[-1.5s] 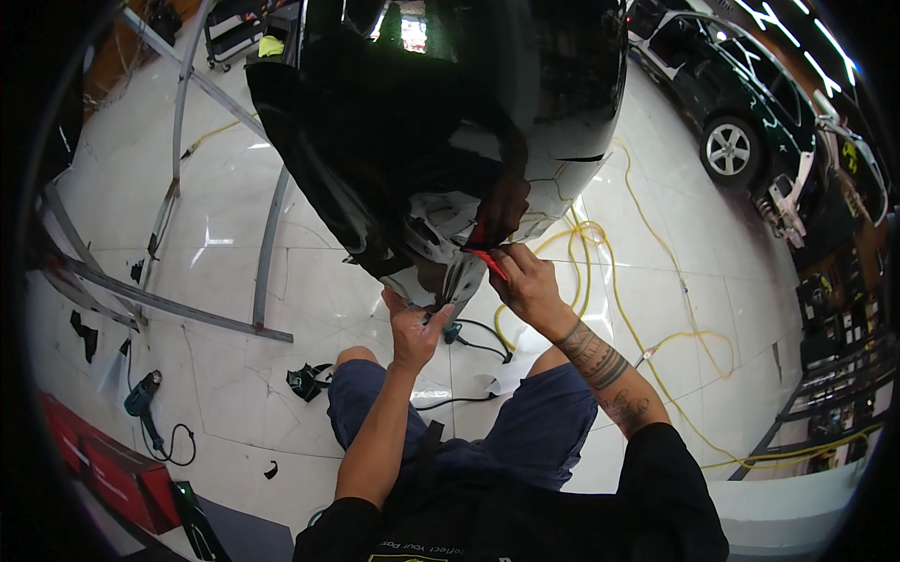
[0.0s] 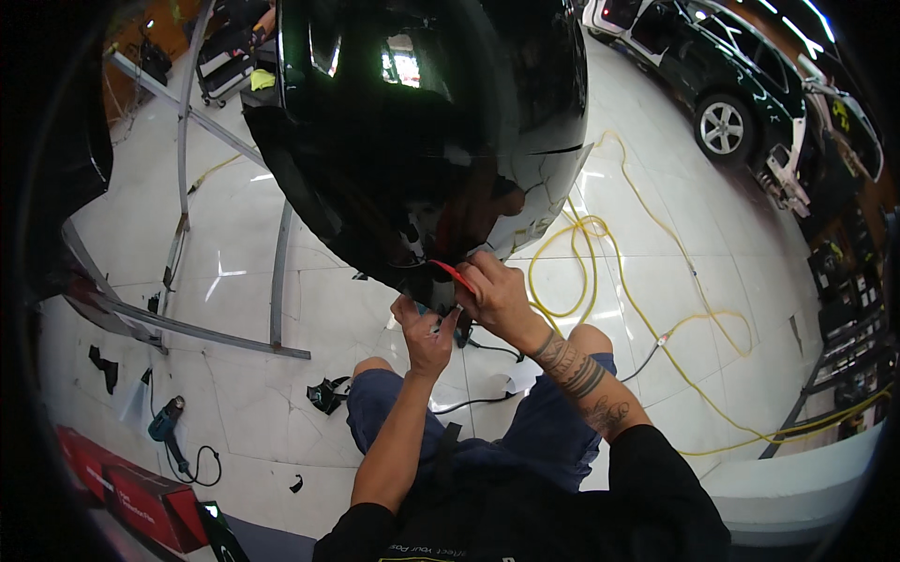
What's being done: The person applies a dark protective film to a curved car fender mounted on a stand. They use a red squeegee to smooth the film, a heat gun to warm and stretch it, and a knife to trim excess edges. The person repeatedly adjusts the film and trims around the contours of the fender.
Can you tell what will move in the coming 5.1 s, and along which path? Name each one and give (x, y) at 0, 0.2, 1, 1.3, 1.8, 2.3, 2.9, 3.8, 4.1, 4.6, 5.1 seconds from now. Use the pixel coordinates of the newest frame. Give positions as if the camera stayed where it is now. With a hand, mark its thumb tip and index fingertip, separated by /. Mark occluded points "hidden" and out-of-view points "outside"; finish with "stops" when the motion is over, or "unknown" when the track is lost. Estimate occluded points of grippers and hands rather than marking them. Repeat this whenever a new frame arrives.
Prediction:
red squeegee: (453, 274) (444, 283) (520, 294) (528, 262) (473, 241) (487, 260) (488, 247) (492, 251) (482, 264) (507, 260) (466, 235)
dark protective film sheet: (422, 225) (416, 218) (419, 212) (419, 212) (418, 211) (441, 248) (500, 258) (523, 251) (541, 246) (518, 264) (477, 259)
left hand: (455, 314)/(449, 304) (441, 302)/(436, 295) (401, 316)/(389, 294) (331, 245)/(300, 208) (272, 190)/(260, 185) (430, 366)/(443, 377) (475, 422)/(461, 424) (421, 448)/(390, 433) (501, 447)/(477, 447) (335, 400)/(339, 418) (319, 358)/(312, 377)
right hand: (457, 292)/(459, 271) (448, 295)/(447, 278) (515, 303)/(517, 295) (524, 268)/(526, 258) (490, 263)/(496, 248) (494, 282)/(507, 267) (495, 264)/(503, 255) (500, 275)/(505, 263) (494, 279)/(494, 268) (506, 268)/(516, 261) (468, 252)/(476, 238)

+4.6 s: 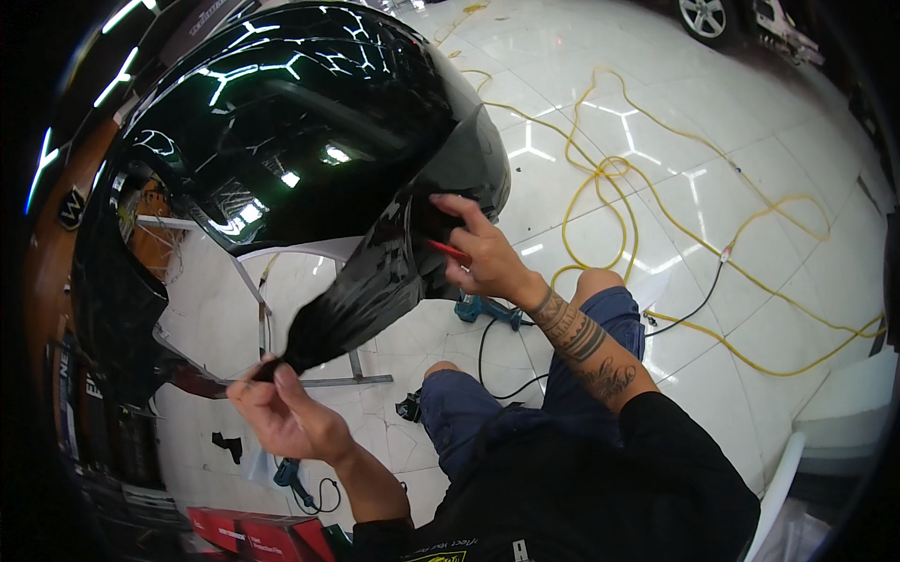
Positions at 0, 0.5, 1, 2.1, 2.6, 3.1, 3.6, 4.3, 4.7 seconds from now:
red squeegee: (449, 250) (420, 243) (399, 257) (400, 236) (379, 258) (461, 269) (430, 184) (420, 259) (415, 246)
dark protective film sheet: (394, 260) (383, 266) (366, 247) (355, 245) (353, 237) (364, 243) (378, 249) (414, 235) (406, 230)
left hand: (278, 367)/(289, 379) (286, 353)/(289, 365) (283, 344)/(286, 353) (268, 327)/(271, 334) (259, 311)/(263, 320) (241, 299)/(241, 304) (313, 313)/(257, 321) (382, 288)/(371, 274) (382, 288)/(367, 269)
right hand: (452, 256)/(455, 248) (429, 255)/(426, 242) (402, 268)/(396, 256) (391, 241)/(392, 236) (381, 264)/(381, 257) (454, 278)/(455, 269) (418, 181)/(418, 172) (411, 263)/(411, 254) (405, 271)/(401, 259)

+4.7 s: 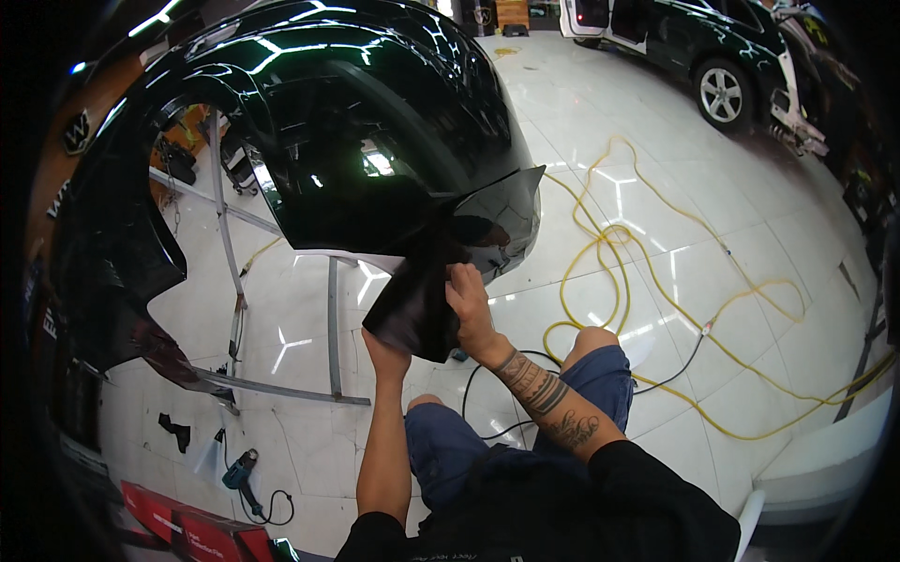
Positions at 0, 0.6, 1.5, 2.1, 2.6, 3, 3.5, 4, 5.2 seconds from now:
red squeegee: (464, 280) (466, 258) (400, 262) (395, 238) (354, 227) (417, 224) (322, 222) (286, 232) (306, 218)
dark protective film sheet: (436, 260) (419, 258) (424, 228) (386, 255) (377, 263) (401, 253) (373, 274) (407, 279) (398, 293)
left hand: (410, 313)/(396, 291) (347, 267)/(338, 266) (331, 254)/(329, 257) (295, 258)/(298, 263) (278, 237)/(288, 259) (279, 227)/(289, 252) (280, 233)/(288, 250) (261, 239)/(256, 219) (263, 246)/(254, 215)
right hand: (440, 301)/(439, 289) (457, 259)/(461, 250) (403, 269)/(399, 259) (392, 246)/(391, 233) (357, 238)/(352, 222) (417, 239)/(408, 219) (337, 234)/(323, 215) (309, 233)/(295, 220) (338, 222)/(337, 214)

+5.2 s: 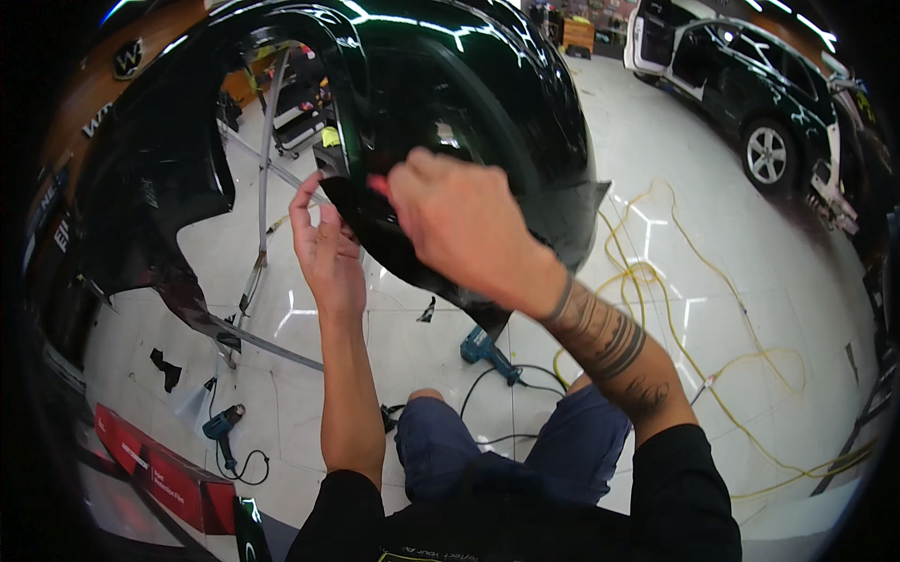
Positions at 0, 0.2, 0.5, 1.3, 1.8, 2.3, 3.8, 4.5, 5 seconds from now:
red squeegee: (380, 185) (511, 158) (474, 251) (607, 414) stops
dark protective film sheet: (443, 281) (448, 262) (449, 262) (477, 249) stops
left hand: (326, 202)/(320, 171) (342, 219)/(339, 198) (435, 277)/(425, 255) (447, 384)/(440, 371) (403, 335)/(385, 318) (459, 400)/(461, 398) (608, 393)/(610, 399) (594, 391)/(600, 390) (586, 390)/(582, 402)
right hand: (413, 197)/(415, 189) (508, 165)/(514, 152) (482, 268)/(482, 252) (602, 397)/(616, 382) (614, 408)/(634, 390) (584, 558)/(581, 547) (662, 361)/(651, 360) (644, 356)/(631, 351) (689, 376)/(682, 375)

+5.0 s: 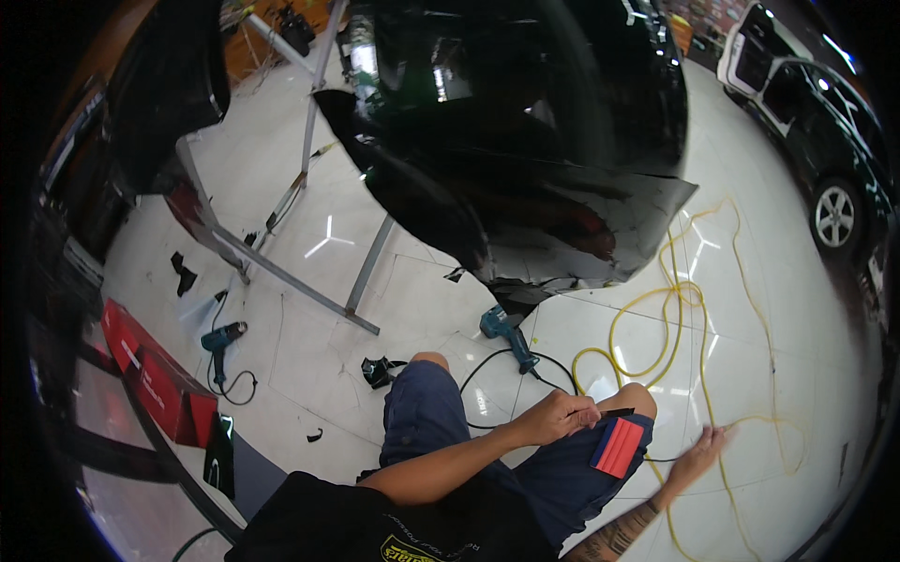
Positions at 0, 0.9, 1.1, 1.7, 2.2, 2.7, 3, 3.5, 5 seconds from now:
dark protective film sheet: (506, 218) (506, 218) (506, 218) (506, 218) (510, 203) (501, 208) (496, 207) (475, 215) (502, 227)
slim utility knife: (613, 413) (535, 387) (587, 383) (579, 214) (512, 143) (495, 147) (485, 140) (516, 165) (592, 281)
left hand: (598, 412)/(589, 423) (541, 387)/(545, 383) (542, 372)/(513, 315) (422, 136)/(365, 105) (396, 124)/(391, 113) (392, 131)/(391, 120) (388, 149)/(385, 120) (367, 187)/(366, 136) (564, 286)/(559, 281)
right hand: (706, 428)/(699, 423) (578, 445)/(563, 418) (580, 412)/(564, 386) (573, 260)/(558, 236) (526, 185)/(525, 159) (514, 180)/(505, 162) (509, 176)/(504, 160) (529, 212)/(538, 203) (594, 296)/(598, 289)

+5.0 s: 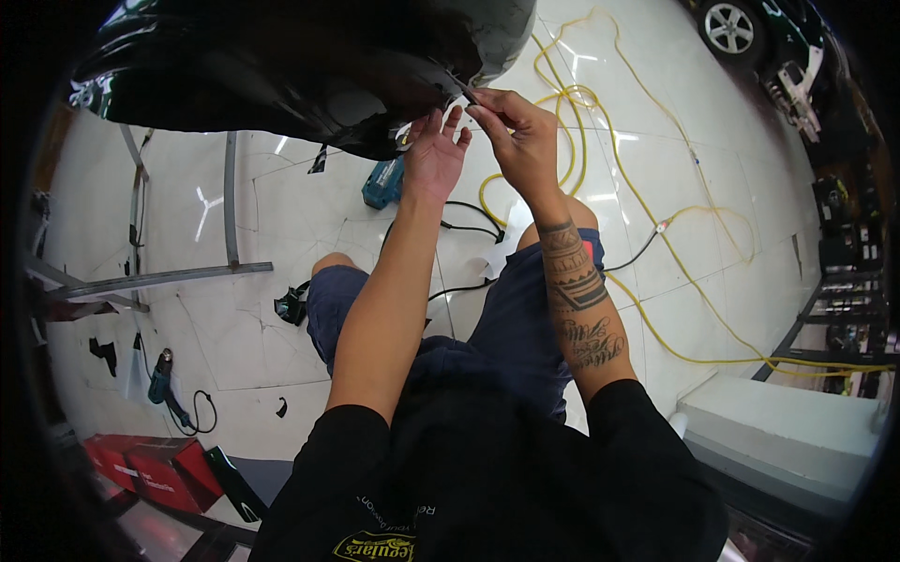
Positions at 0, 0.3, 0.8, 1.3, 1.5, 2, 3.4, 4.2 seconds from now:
dark protective film sheet: (337, 84) (337, 90) (320, 91) (311, 74) (295, 77) (301, 72) (309, 77) (335, 77)
slim utility knife: (465, 93) (470, 100) (466, 109) (465, 122) (459, 120) (455, 124) (570, 52) hidden
left hand: (434, 115)/(427, 112) (438, 114)/(435, 118) (436, 121)/(442, 127) (431, 121)/(434, 124) (426, 120)/(431, 126) (421, 121)/(427, 127) (426, 112)/(413, 106) (471, 113)/(452, 107)
right hand: (474, 109)/(476, 100) (474, 113)/(476, 107) (474, 127)/(475, 123) (469, 135)/(470, 135) (462, 130)/(464, 129) (457, 131)/(460, 131) (533, 61)/(525, 86) unknown

